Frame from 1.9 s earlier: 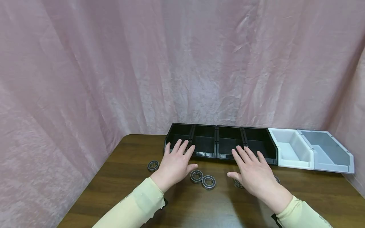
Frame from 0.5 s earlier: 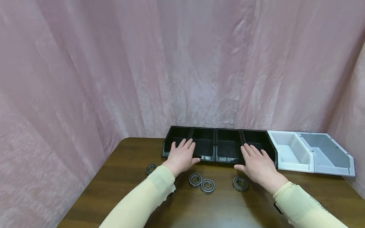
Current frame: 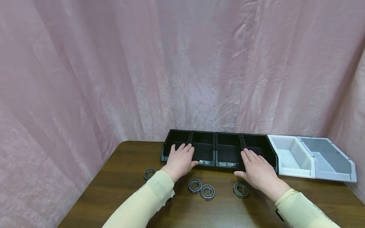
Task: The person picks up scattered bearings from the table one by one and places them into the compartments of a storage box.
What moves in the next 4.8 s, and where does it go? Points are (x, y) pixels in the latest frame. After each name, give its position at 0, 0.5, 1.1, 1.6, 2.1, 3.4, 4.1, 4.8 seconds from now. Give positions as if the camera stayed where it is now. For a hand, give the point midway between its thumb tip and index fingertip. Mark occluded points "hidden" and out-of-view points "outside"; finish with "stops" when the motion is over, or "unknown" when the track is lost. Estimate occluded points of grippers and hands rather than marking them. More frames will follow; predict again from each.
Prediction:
row of joined black, white and grey storage bins: (245, 151) (240, 151) (233, 151) (227, 150) (222, 150) (215, 151) (215, 152) (211, 152)
left hand: (194, 155) (191, 155) (184, 154) (178, 154) (174, 154) (168, 154) (189, 153) (184, 154)

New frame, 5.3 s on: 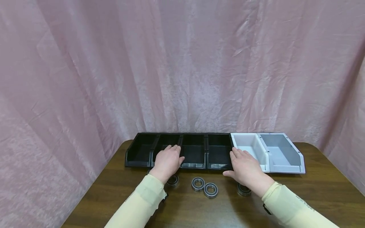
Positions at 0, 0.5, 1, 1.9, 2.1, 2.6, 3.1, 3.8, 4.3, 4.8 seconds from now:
row of joined black, white and grey storage bins: (206, 151) (201, 151) (198, 151) (196, 151) stops
left hand: (180, 153) (175, 153) (171, 153) (172, 151) (184, 151) (196, 156) stops
right hand: (226, 163) (220, 163) (217, 163) (219, 162) (220, 162) (219, 163) (217, 163) (218, 164) (220, 165) (228, 168)

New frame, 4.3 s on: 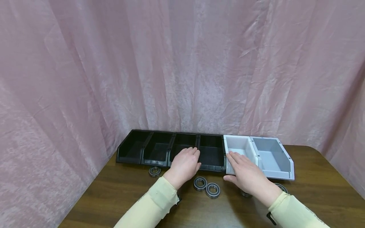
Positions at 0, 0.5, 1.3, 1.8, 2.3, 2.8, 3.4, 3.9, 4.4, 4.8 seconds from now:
right hand: (223, 165) (231, 169) (239, 182) (240, 188) (240, 189) (239, 189) (239, 189) (241, 190) stops

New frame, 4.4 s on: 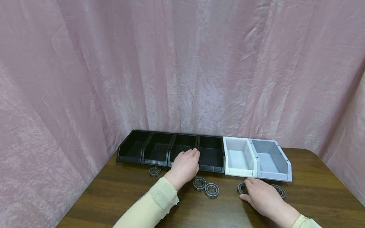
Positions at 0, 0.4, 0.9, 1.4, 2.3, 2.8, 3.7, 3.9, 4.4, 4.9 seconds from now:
steel ball bearing: (245, 189) (245, 189) (247, 186) (253, 179) (262, 165) (266, 157) (265, 150) (266, 150) (265, 151) (264, 154)
right hand: (240, 192) (241, 192) (243, 190) (250, 184) (260, 170) (264, 162) (264, 155) (264, 155) (264, 156) (263, 158)

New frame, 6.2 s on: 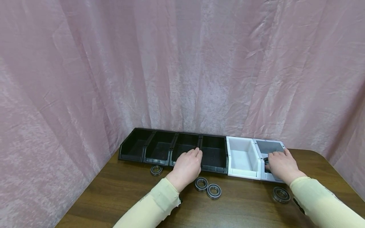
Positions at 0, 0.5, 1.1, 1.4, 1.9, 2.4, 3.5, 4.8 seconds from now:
right hand: (267, 164) (267, 165) (267, 167) (267, 166) (269, 161) (270, 165) (264, 184) (264, 179)

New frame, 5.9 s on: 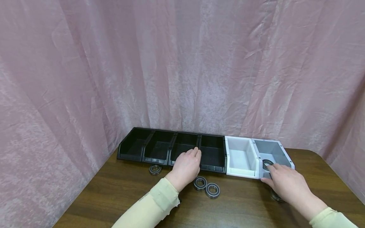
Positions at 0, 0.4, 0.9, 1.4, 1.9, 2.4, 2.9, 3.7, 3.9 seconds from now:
right hand: (264, 178) (266, 185) (270, 192) (272, 196) (272, 196) stops

